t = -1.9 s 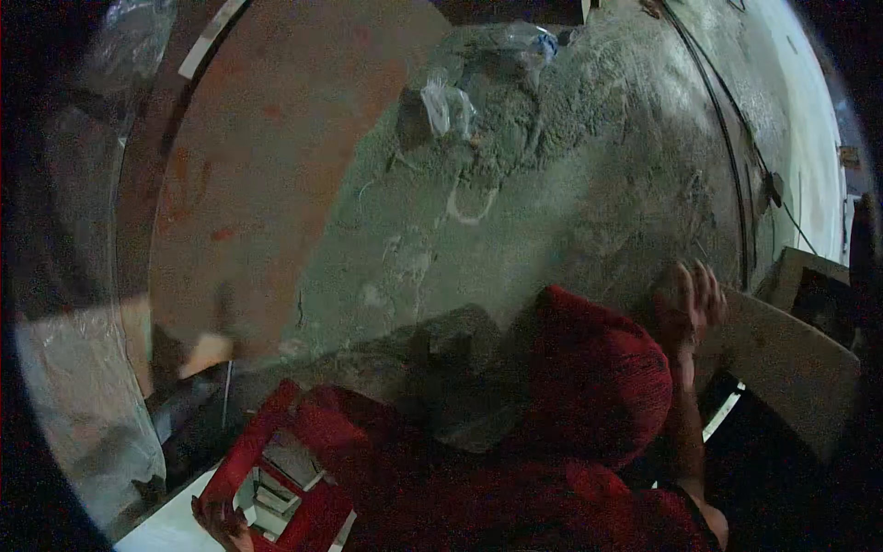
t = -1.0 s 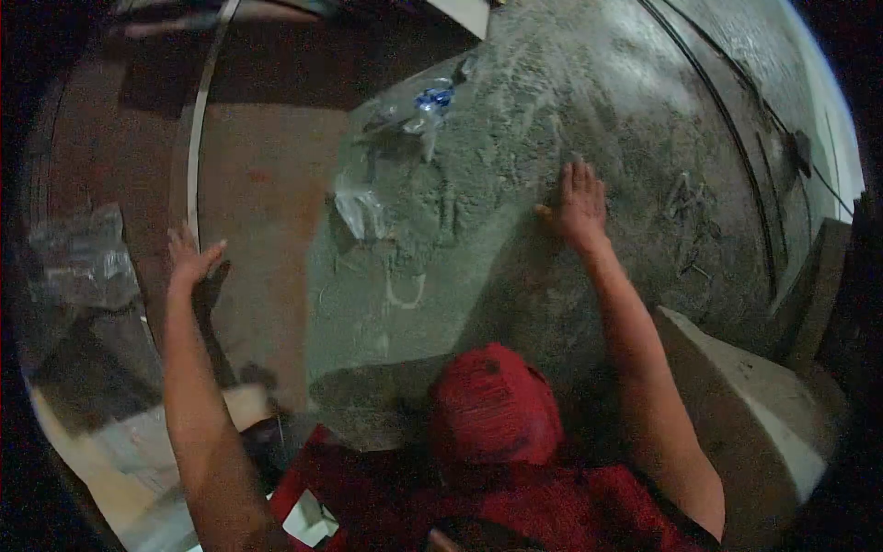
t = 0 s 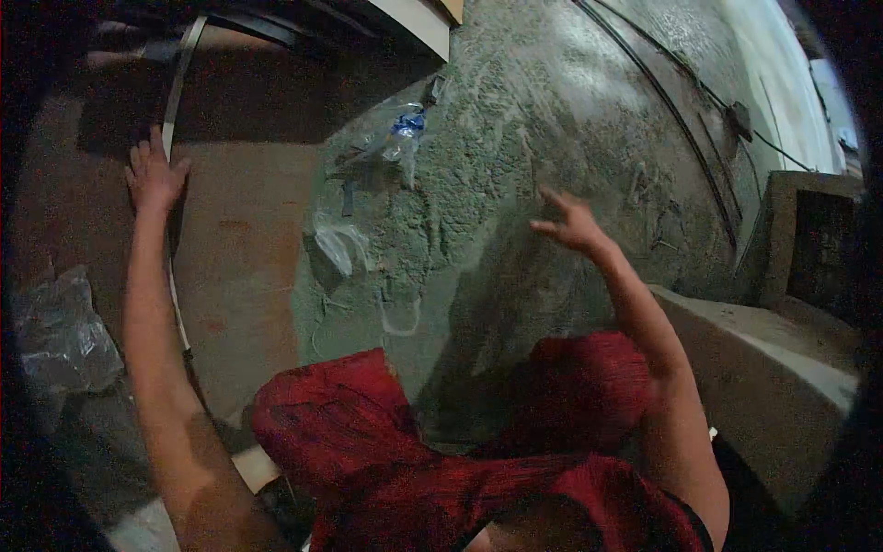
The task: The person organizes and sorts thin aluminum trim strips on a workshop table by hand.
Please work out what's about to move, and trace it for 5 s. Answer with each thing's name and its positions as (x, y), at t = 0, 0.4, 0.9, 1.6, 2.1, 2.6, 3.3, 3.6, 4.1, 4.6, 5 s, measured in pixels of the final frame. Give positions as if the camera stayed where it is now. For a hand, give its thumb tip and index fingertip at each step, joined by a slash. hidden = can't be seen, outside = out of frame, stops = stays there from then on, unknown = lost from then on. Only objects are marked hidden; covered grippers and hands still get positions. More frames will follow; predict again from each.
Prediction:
long dark aluminum trim strip: (628, 50) (628, 50) (628, 50) (628, 50) (628, 50) (628, 50) (628, 50) outside outside hidden hidden
left hand: (177, 162)/(153, 126) (172, 159)/(156, 128) (176, 171)/(163, 143) (209, 180)/(164, 150) (199, 176)/(167, 132) (200, 164)/(168, 134) outside outside outside outside outside
right hand: (533, 227)/(543, 189) (515, 383)/(518, 372) (528, 171)/(530, 161) (601, 68)/(629, 55) (604, 78)/(620, 65) (600, 80)/(580, 115) (587, 9)/(591, 0) (582, 5)/(584, 0) outside unknown

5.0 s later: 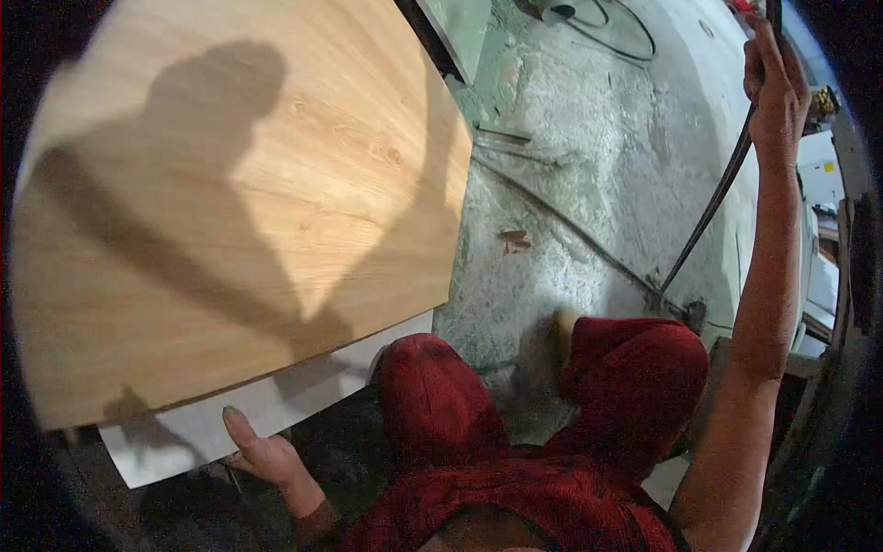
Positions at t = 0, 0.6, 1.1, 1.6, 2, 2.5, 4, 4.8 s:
long dark aluminum trim strip: (763, 90) (663, 22) (679, 24) (772, 23) hidden hidden hidden hidden
left hand: (221, 413)/(217, 403) (230, 442)/(226, 434) (261, 414)/(248, 412) (356, 431)/(334, 436) outside outside outside outside/(751, 9)
right hand: (765, 27)/(745, 12) (648, 19)/(650, 13) (684, 33)/(683, 27) (779, 32)/(773, 24) unknown

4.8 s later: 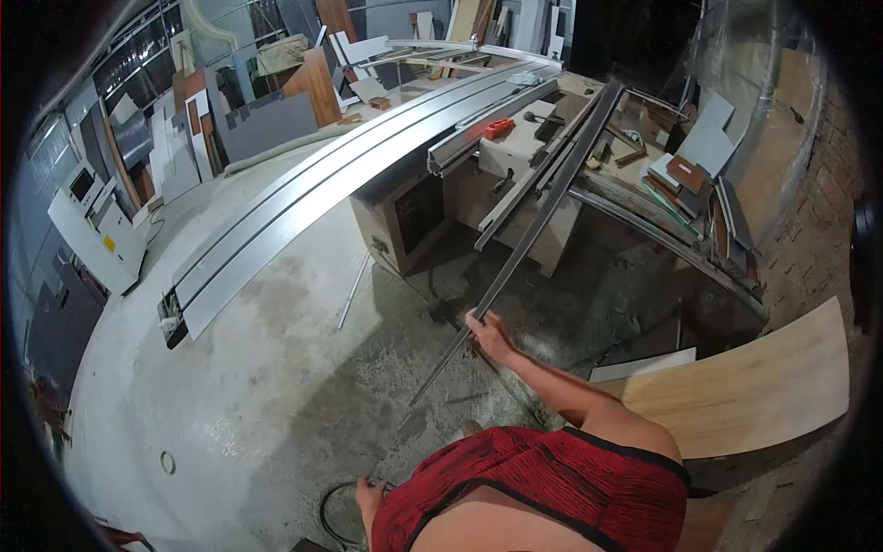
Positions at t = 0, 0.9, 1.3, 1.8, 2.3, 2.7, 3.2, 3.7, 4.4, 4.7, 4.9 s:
long dark aluminum trim strip: (490, 299) (506, 237) (450, 199) (403, 181) (400, 162) (406, 170) (400, 169) (394, 175) (397, 176) (400, 170) (406, 167)
left hand: (385, 486)/(366, 480) (340, 390)/(329, 369) (295, 345)/(298, 338) (313, 278)/(312, 285) (312, 270)/(310, 273) (313, 268)/(311, 268) (305, 257)/(305, 253) (294, 268)/(296, 263) (301, 273)/(306, 252) (307, 267)/(313, 239) (303, 275)/(309, 249)
right hand: (467, 319)/(468, 317) (540, 196)/(530, 208) (501, 152)/(494, 166) (418, 157)/(447, 158) (409, 156)/(433, 158) (412, 165)/(437, 159) (412, 169)/(435, 158) (406, 177)/(432, 167) (412, 178)/(437, 163) (419, 170)/(435, 162) (425, 168)/(437, 162)

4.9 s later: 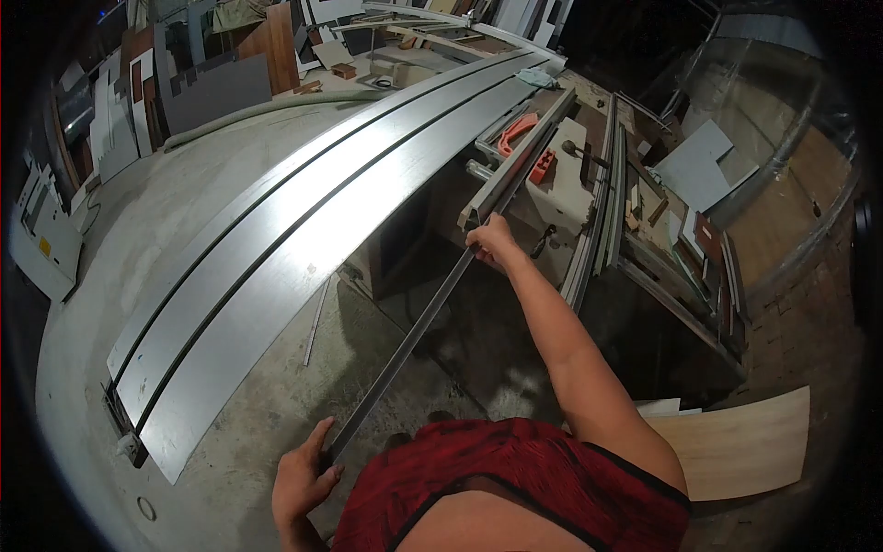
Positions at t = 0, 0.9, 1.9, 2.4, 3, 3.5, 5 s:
long dark aluminum trim strip: (464, 262) (474, 244) (491, 217) (499, 205) (503, 197) (507, 200) (536, 154)
left hand: (340, 477)/(328, 425) (346, 448)/(342, 420) (405, 361)/(404, 330) (426, 329)/(425, 299) (437, 325)/(429, 293) (441, 322)/(432, 311) (483, 243)/(474, 237)
right hand: (470, 240)/(483, 226) (487, 223)/(505, 206) (465, 238)/(478, 228) (461, 241)/(481, 232) (464, 245)/(480, 229) (476, 234)/(487, 226) (477, 225)/(495, 214)

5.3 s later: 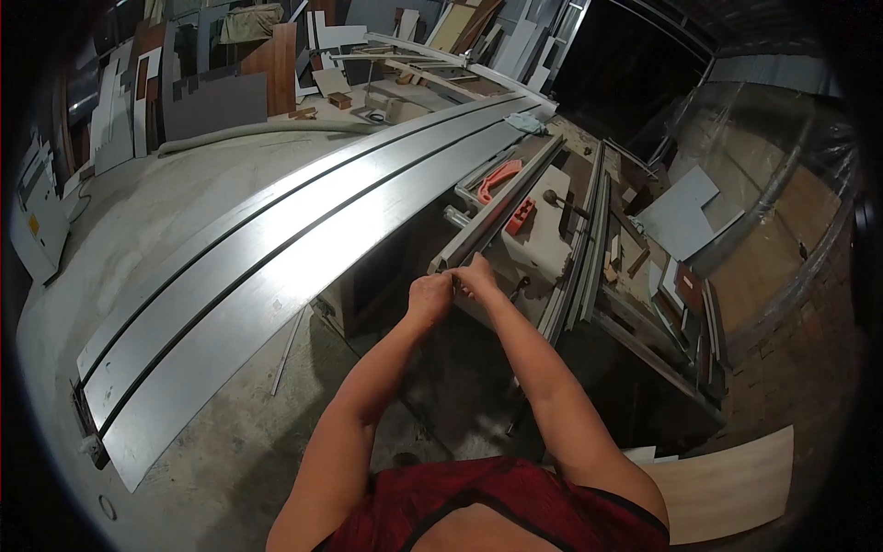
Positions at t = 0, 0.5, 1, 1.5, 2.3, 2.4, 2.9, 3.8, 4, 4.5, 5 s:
long dark aluminum trim strip: (515, 203) (519, 203) (524, 199) (520, 192) (516, 185) (516, 186) (500, 212) (497, 217) (493, 220) (497, 212) (503, 206)
left hand: (449, 285)/(447, 283) (458, 284)/(452, 282) (460, 283)/(453, 284) (456, 281)/(448, 280) (450, 277)/(446, 277) (438, 286)/(433, 281) (409, 333)/(412, 315) (423, 328)/(427, 336) (413, 349)/(410, 362) (421, 323)/(409, 341) (439, 296)/(426, 307)
right hand: (448, 273)/(479, 252) (459, 273)/(479, 253) (459, 264)/(469, 258) (470, 254)/(482, 242) (419, 311)/(429, 290) (441, 297)/(437, 291) (447, 269)/(473, 260) (457, 272)/(480, 254) (464, 260)/(483, 246) (472, 251)/(489, 238) (469, 253)/(483, 247)

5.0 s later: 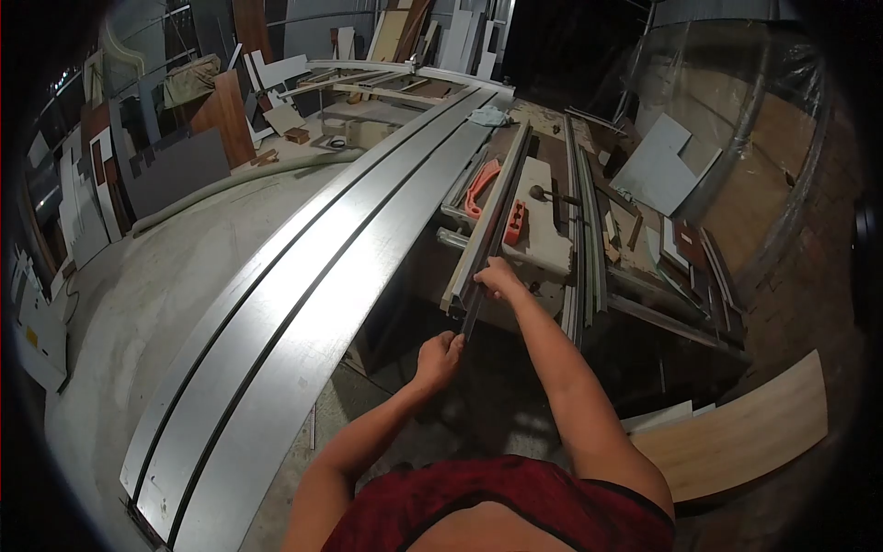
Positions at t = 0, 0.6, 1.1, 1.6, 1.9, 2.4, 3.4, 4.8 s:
long dark aluminum trim strip: (501, 226) (503, 211) (509, 204) (507, 203) (509, 200) (507, 201) (502, 227) (358, 217)
left hand: (462, 336)/(452, 349) (469, 305)/(461, 318) (469, 293)/(461, 310) (466, 296)/(457, 310) (466, 297)/(456, 311) (466, 298)/(457, 313) (466, 303)/(466, 314) (326, 303)/(327, 293)
right hand: (477, 279)/(488, 267) (473, 284)/(481, 277) (474, 284)/(481, 278) (479, 271)/(483, 269) (482, 266)/(487, 264) (484, 260)/(488, 255) (448, 347)/(462, 316) (414, 421)/(415, 404)

